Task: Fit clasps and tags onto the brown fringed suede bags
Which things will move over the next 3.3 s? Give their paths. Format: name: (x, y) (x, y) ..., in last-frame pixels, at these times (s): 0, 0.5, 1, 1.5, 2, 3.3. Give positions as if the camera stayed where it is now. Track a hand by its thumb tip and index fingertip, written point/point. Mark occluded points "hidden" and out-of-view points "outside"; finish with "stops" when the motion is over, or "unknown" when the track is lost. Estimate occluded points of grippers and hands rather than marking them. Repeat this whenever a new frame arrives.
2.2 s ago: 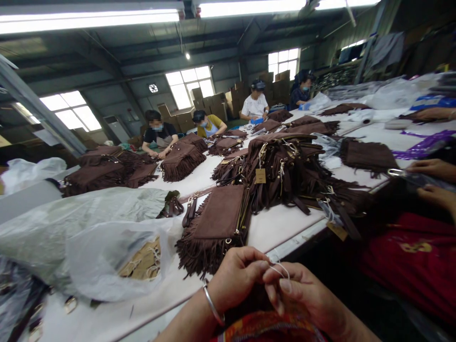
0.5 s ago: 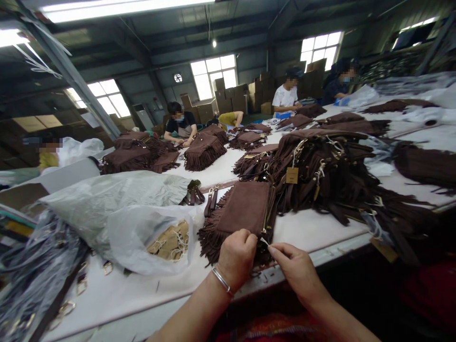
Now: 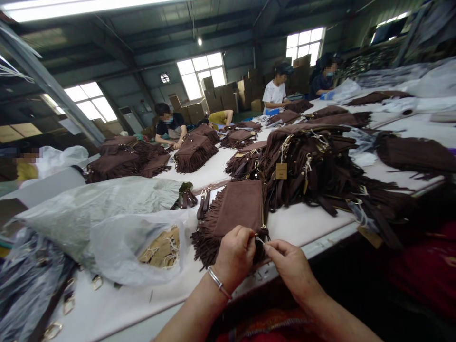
kraft paper tag with white string: (264, 245) (263, 246) (260, 241) (260, 242) (262, 261) (265, 280)
left hand: (251, 239)/(255, 240) (251, 240)/(255, 242) (252, 241)/(255, 240) (249, 237)/(251, 241) (248, 247)/(248, 253) (245, 259)/(247, 271)
right hand: (263, 245)/(262, 252) (262, 246)/(262, 255) (259, 241)/(258, 247) (258, 241)/(257, 248) (261, 256)/(257, 262) (260, 266)/(256, 263)

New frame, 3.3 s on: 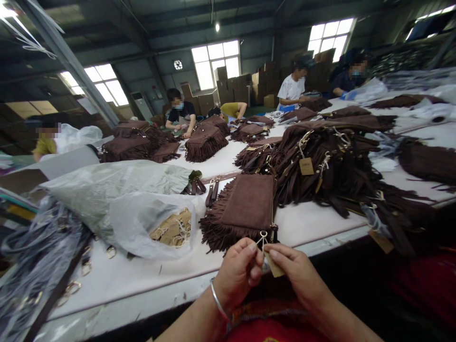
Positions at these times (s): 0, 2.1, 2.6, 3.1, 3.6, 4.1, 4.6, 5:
kraft paper tag with white string: (274, 265) hidden hidden (264, 264) stops
brown wrist strap with gold clasp: (215, 191) (215, 191) (226, 189) (242, 186) (300, 276) (281, 272) (288, 250) (274, 238)

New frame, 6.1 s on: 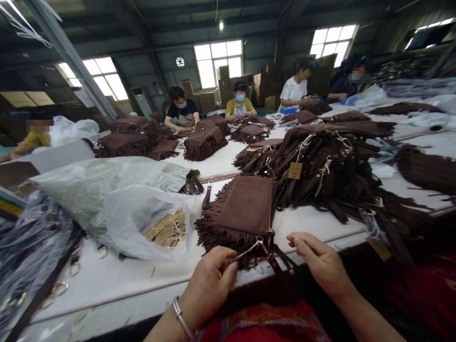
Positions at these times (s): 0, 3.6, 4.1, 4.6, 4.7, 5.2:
kraft paper tag with white string: (231, 263) (262, 170) stops
brown wrist strap with gold clasp: (207, 197) (209, 193) (216, 193) (279, 274) (279, 288) (266, 260)
left hand: (236, 265)/(242, 262) (207, 195)/(206, 197) (215, 200)/(213, 203) (254, 255)/(256, 251) (258, 251)/(261, 251) (253, 251)/(252, 265)
right hand: (292, 242)/(286, 243) (297, 239)/(292, 234) (291, 230)/(288, 227) (265, 249)/(260, 259) (259, 260)/(257, 273) (266, 270)/(259, 269)

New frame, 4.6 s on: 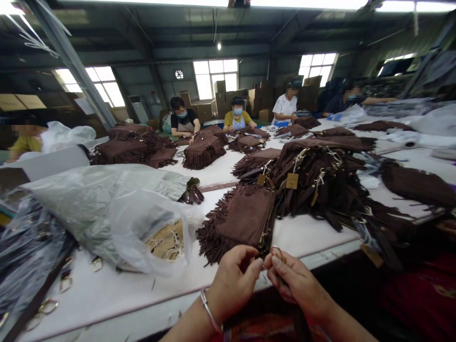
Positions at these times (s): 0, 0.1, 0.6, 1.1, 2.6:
brown wrist strap with gold clasp: (286, 280) (287, 293) (273, 267) (270, 279) (265, 269)
left hand: (261, 263)/(262, 258) (265, 257)/(267, 258) (260, 258)/(259, 273) (258, 260)/(261, 275) (245, 253)/(247, 254)
right hand: (272, 256)/(267, 267) (267, 266)/(264, 281) (273, 277)/(266, 277) (271, 282)/(265, 268) (264, 273)/(260, 259)

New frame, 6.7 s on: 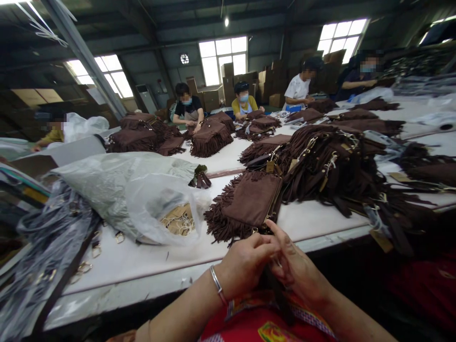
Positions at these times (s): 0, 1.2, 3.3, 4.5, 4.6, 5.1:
brown wrist strap with gold clasp: (278, 293) (278, 293) (260, 275) (259, 281) stops
kraft paper tag with white string: (274, 258) (270, 246) (259, 246) (258, 245) (258, 244) (260, 248)
left hand: (272, 262)/(286, 255) (259, 238)/(251, 233) (247, 230)/(249, 235) (248, 229)/(251, 234) (249, 229)/(251, 235) (243, 220)/(246, 226)
right hand: (284, 235)/(268, 225) (268, 241)/(266, 246) (253, 231)/(251, 235) (253, 234)/(250, 231) (253, 234)/(250, 231) (253, 240)/(250, 233)

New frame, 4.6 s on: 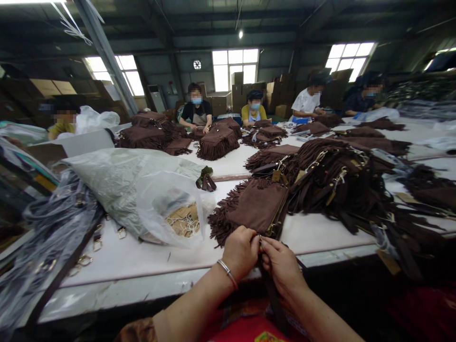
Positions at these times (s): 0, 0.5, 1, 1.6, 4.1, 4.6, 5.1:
brown fringed suede bag: (255, 208) (255, 208) (255, 208) (255, 208) (262, 165) (309, 114) (291, 144)
brown wrist strap with gold clasp: (271, 289) (274, 291) (274, 291) (274, 291) (246, 180) hidden hidden
kraft paper tag with white string: (265, 253) (267, 256) (274, 276) (271, 268) hidden hidden (286, 147)
left hand: (256, 236)/(257, 243) (251, 227)/(253, 232) (255, 248)/(254, 252) (263, 260)/(260, 269) (244, 160)/(245, 160) (296, 130)/(302, 126) (265, 181)/(267, 181)
right hand: (261, 241)/(257, 238) (260, 247)/(257, 240) (267, 261)/(261, 244) (259, 254)/(258, 260) unknown

